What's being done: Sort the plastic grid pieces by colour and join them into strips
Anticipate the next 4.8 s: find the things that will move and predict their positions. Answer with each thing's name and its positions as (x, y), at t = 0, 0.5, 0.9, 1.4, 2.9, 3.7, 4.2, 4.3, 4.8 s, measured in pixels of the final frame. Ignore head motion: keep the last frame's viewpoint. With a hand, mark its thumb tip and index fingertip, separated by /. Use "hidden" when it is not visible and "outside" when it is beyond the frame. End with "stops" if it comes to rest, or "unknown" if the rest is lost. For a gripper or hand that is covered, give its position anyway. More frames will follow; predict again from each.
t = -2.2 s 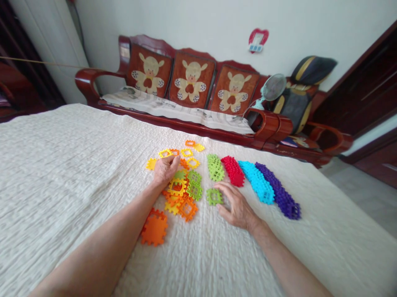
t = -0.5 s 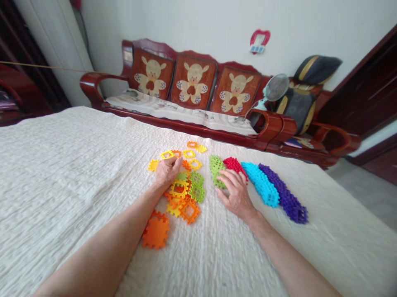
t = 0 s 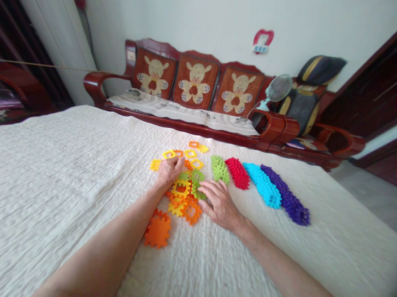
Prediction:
green lattice piece: (198, 191) (221, 191) (224, 199) (225, 201) (222, 179) (222, 179) hidden hidden hidden
green window piece: (198, 177) (198, 177) (198, 177) (198, 177) (209, 199) (213, 202) (223, 187) stops
right hand: (202, 200)/(197, 191) (229, 191)/(216, 184) (221, 203)/(214, 186) (225, 205)/(217, 195) (212, 193)/(203, 189) (215, 209)/(206, 190) (227, 194)/(219, 178) (228, 195)/(218, 179) (226, 192)/(216, 180)

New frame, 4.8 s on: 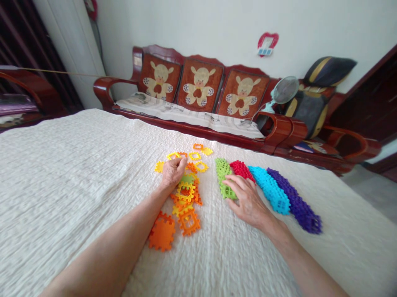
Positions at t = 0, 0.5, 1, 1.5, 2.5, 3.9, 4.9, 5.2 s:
solid green square piece: (188, 179) (188, 179) (187, 182) (187, 180) (229, 192) (229, 193) (232, 194) (232, 194)
orange window piece: (189, 222) (189, 222) (189, 222) (189, 222) (189, 222) (189, 222) (189, 222) (172, 212)
left hand: (185, 159)/(182, 171) (177, 155)/(182, 162) (188, 161)/(187, 170) (187, 160)/(187, 168) (187, 161)/(186, 171) (188, 160)/(186, 171) (162, 147)/(167, 151) (165, 151)/(167, 157)
right hand: (230, 196)/(221, 183) (202, 187)/(190, 179) (188, 188)/(188, 182) (192, 187)/(187, 173) (236, 193)/(232, 187) (227, 195)/(230, 179) (200, 228)/(202, 195) (186, 204)/(192, 178)

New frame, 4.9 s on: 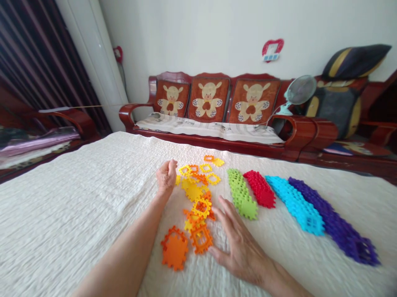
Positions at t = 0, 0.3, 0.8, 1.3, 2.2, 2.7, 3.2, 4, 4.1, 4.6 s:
orange window piece: (201, 239) (185, 227) (182, 233) stops
yellow arch window piece: (202, 207) (201, 207) (188, 208) stops
orange square frame piece: (210, 158) (210, 158) (209, 158) (203, 179) (188, 171) stops
solid yellow square piece: (218, 163) (218, 163) (219, 161) (213, 182) (194, 175) stops
left hand: (174, 162)/(179, 165) (177, 165)/(180, 171) (176, 164)/(180, 170) (175, 165)/(180, 170) (169, 164)/(176, 167) (170, 164)/(176, 168) (173, 165)/(177, 169) (188, 182)/(197, 179) (190, 186)/(198, 185) (184, 179)/(188, 179)
right hand: (214, 246)/(213, 210) (199, 219)/(203, 192) (197, 167)/(201, 160) (199, 164)/(201, 168) (208, 175)/(205, 170) (211, 192)/(208, 186) (202, 206)/(201, 193) (203, 198)/(201, 190) stops

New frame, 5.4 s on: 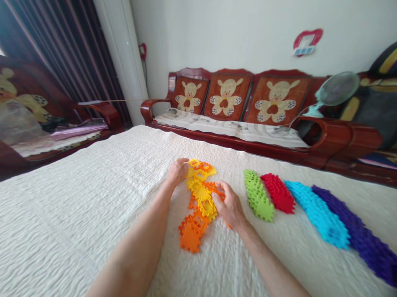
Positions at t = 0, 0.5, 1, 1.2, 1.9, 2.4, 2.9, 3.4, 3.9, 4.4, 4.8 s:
yellow arch window piece: (208, 207) (200, 219) stops
yellow round-hole piece: hidden hidden hidden hidden (211, 182) (213, 179) (221, 179) (219, 182) (221, 181) (221, 181) (219, 179)
left hand: (185, 165)/(189, 161) (194, 169)/(196, 165) (194, 168)/(197, 170) (197, 171)/(200, 170) (207, 175)/(210, 170) (212, 180)/(216, 177) (223, 179)/(223, 176) (222, 175)/(223, 178) (217, 181)/(224, 175) (216, 181)/(219, 180) (215, 178)/(221, 177)
right hand: (216, 193)/(215, 184) (212, 195)/(210, 189) (224, 186)/(221, 183) (223, 185)/(220, 184) (220, 190)/(219, 181) (221, 189)/(221, 180) (224, 184)/(225, 177) (224, 184)/(225, 177) (225, 186)/(226, 178) (222, 187)/(225, 175) (223, 185)/(224, 175)

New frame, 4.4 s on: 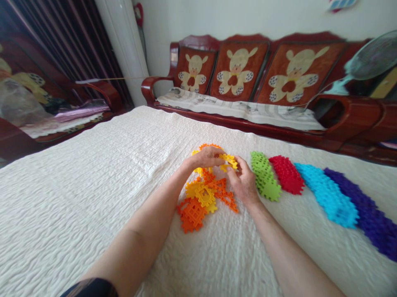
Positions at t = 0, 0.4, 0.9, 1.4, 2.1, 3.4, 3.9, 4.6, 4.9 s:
yellow round-hole piece: (228, 163) (226, 160) (229, 162) (232, 165) (229, 167) (225, 171) (237, 153) (238, 148) (241, 149)
left hand: (223, 162)/(226, 162) (222, 159)/(228, 158) (222, 164)/(232, 156) (223, 166)/(234, 155) (206, 150)/(207, 143) (208, 151)/(208, 145) (207, 151)/(208, 144) (205, 148)/(206, 142) (203, 148)/(204, 141)
right hand: (229, 167)/(232, 156) (230, 166)/(231, 156) (231, 166)/(234, 155) (237, 163)/(234, 162) (229, 172)/(226, 166) (230, 180)/(225, 161) (238, 161)/(234, 147) (237, 154)/(233, 142) (220, 157)/(217, 148)

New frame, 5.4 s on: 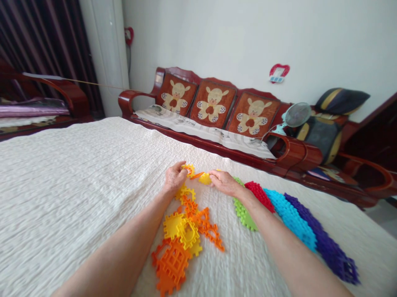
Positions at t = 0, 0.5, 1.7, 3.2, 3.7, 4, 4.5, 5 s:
solid yellow square piece: (205, 179) (207, 182) (222, 175) hidden hidden hidden hidden hidden
solid yellow square piece: (181, 181) (181, 181) (181, 181) (181, 181) (180, 182) (179, 174) (204, 181) (203, 181)
yellow square frame piece: (189, 170) (189, 170) (190, 172) (221, 173) stops
left hand: (186, 171)/(186, 163) (187, 171)/(187, 164) (187, 171)/(188, 164) (181, 166)/(183, 161) (177, 174)/(182, 168) (174, 168)/(180, 165) (200, 179)/(203, 174) (200, 180)/(203, 182)
right hand: (211, 178)/(205, 180) (206, 189)/(208, 181) (197, 179)/(194, 164) (223, 174)/(222, 163) (210, 190)/(205, 181) (209, 190)/(205, 182) (205, 190)/(213, 173) (210, 189)/(206, 173)

